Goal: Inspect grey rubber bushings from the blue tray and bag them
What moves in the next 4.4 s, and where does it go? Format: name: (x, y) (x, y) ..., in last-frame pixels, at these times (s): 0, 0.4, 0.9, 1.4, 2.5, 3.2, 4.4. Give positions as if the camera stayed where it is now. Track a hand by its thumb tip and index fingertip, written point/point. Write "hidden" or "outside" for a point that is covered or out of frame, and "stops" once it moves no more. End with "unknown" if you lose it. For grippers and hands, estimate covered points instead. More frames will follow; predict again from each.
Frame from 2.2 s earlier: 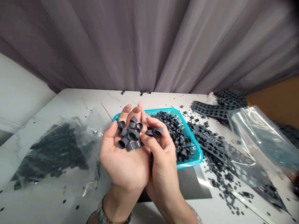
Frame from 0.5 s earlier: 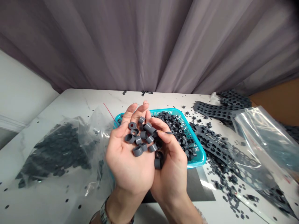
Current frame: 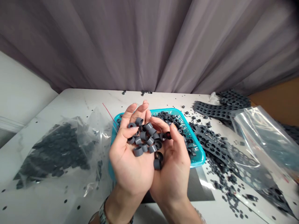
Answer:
handful of grey rubber bushings: (147, 139) (147, 140) (149, 141) (147, 142) (143, 142) (150, 146) (121, 156)
left hand: (135, 125)/(134, 106) (138, 123)/(136, 106) (138, 123)/(135, 107) (128, 121)/(132, 108) (107, 122)/(130, 108) (109, 122)/(145, 101) (85, 135)/(87, 112)
right hand: (172, 125)/(158, 118) (157, 129)/(157, 116) (166, 128)/(161, 121) (160, 131)/(161, 123) (148, 133)/(152, 129) (163, 127)/(154, 116) (103, 129)/(108, 141)

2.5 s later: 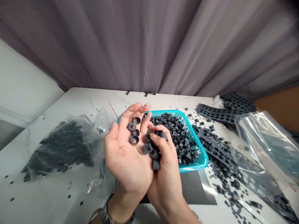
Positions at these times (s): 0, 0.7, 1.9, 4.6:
clear zip bag of grey bushings: (71, 149) (71, 149) (71, 149) (31, 153)
handful of grey rubber bushings: (148, 142) (155, 146) (126, 154) hidden
left hand: (115, 121)/(138, 108) (118, 120)/(152, 102) (97, 131)/(97, 110) unknown
right hand: (153, 133)/(156, 129) (168, 128)/(159, 117) (111, 127)/(114, 139) (50, 135)/(46, 115)

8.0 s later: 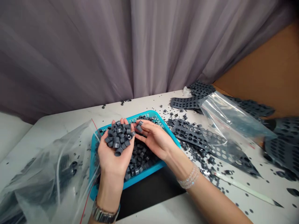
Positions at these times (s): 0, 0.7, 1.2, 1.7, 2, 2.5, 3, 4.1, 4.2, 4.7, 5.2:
large handful of grey rubber bushings: (119, 137) (121, 140) (117, 141) (122, 143) (127, 144) (126, 145) (136, 147) (131, 146) (131, 146) (124, 142) (120, 140)
small bunch of grey rubber bushings: (140, 128) (155, 129) (146, 126) (144, 121) (144, 121) (144, 123) (144, 124) (145, 126) (145, 129) (149, 131) (145, 138)
left hand: (112, 131)/(113, 121) (114, 132)/(115, 123) (111, 132)/(111, 122) (117, 131)/(119, 124) (125, 131)/(126, 126) (123, 131)/(124, 125) (137, 131)/(138, 128) (132, 132)/(133, 129) (133, 132)/(134, 129) (123, 128)/(127, 123) (117, 128)/(121, 121)
right hand: (140, 124)/(140, 122) (151, 125)/(148, 118) (152, 131)/(141, 115) (145, 119)/(140, 115) (146, 116)/(140, 118) (142, 125)/(137, 118) (140, 125)/(136, 116) (146, 118)/(142, 120) (145, 118)/(141, 121) (147, 117)/(144, 124) (135, 127)/(138, 136)

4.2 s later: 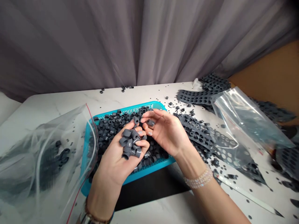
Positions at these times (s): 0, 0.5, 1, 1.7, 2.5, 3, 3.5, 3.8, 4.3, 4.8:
large handful of grey rubber bushings: (131, 142) (123, 136) (118, 133) (115, 133) stops
small bunch of grey rubber bushings: (150, 123) (155, 127) (150, 135) (149, 128) (145, 135) (149, 132) (153, 129) (155, 127) (153, 128) (160, 124)
left hand: (135, 125)/(136, 122) (123, 119)/(128, 114) (115, 118)/(121, 110) (109, 121)/(115, 110) (107, 121)/(113, 110) (107, 120)/(113, 109) (108, 120)/(116, 107) (108, 121)/(119, 107) (104, 121)/(113, 106) (109, 122)/(117, 107)
right hand: (152, 110)/(147, 114) (154, 109)/(150, 118) (138, 120)/(141, 131) (150, 119)/(140, 119) (123, 143)/(122, 134) (134, 126)/(133, 127) (146, 113)/(140, 117) (137, 121)/(133, 116) (152, 112)/(146, 117) (143, 116)/(139, 109)

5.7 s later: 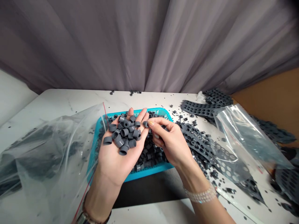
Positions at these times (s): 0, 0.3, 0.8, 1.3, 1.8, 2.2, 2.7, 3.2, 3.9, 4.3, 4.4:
large handful of grey rubber bushings: (123, 133) (124, 133) (124, 133) (123, 133) (134, 137) (133, 137) (130, 136) (133, 135) (135, 135) (132, 135) (130, 135)
small bunch of grey rubber bushings: hidden hidden (165, 131) hidden hidden hidden hidden (174, 130) (167, 129) stops
left hand: (121, 121)/(130, 108) (121, 121)/(129, 108) (122, 121)/(130, 110) (122, 121)/(130, 109) (132, 123)/(142, 114) (131, 123)/(143, 111) (129, 122)/(141, 112) (133, 120)/(145, 112) (133, 123)/(143, 113) (131, 120)/(143, 112) (130, 119)/(142, 111)
right hand: (150, 121)/(148, 124) (155, 118)/(159, 126) (158, 119)/(162, 126) (173, 113)/(178, 122) (185, 116)/(177, 113) (152, 130)/(148, 129) (160, 119)/(162, 122) (175, 115)/(172, 122) (152, 122)/(151, 123) (159, 119)/(163, 127) (162, 118)/(169, 128)

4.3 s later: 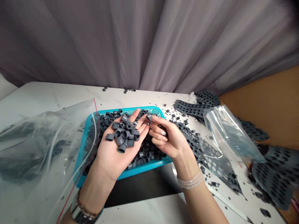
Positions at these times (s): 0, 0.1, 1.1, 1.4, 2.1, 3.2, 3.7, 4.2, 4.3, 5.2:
large handful of grey rubber bushings: (124, 133) (122, 132) (119, 132) (120, 132) (118, 132) (89, 139) (108, 183) (98, 192) (98, 177) (126, 134)
small bunch of grey rubber bushings: (160, 128) (160, 129) (161, 133) (161, 132) (157, 134) (152, 133) hidden hidden hidden hidden
left hand: (124, 118)/(136, 109) (122, 117)/(135, 108) (118, 117)/(131, 107) (119, 117)/(131, 107) (116, 117)/(129, 106) (85, 127)/(98, 110) (97, 142)/(105, 126) (93, 140)/(85, 139) (94, 137)/(84, 132) (111, 119)/(117, 111)
right hand: (152, 117)/(156, 124) (155, 116)/(161, 126) (156, 116)/(152, 127) (156, 116)/(152, 126) (154, 114)/(148, 128) (147, 119)/(150, 126) unknown

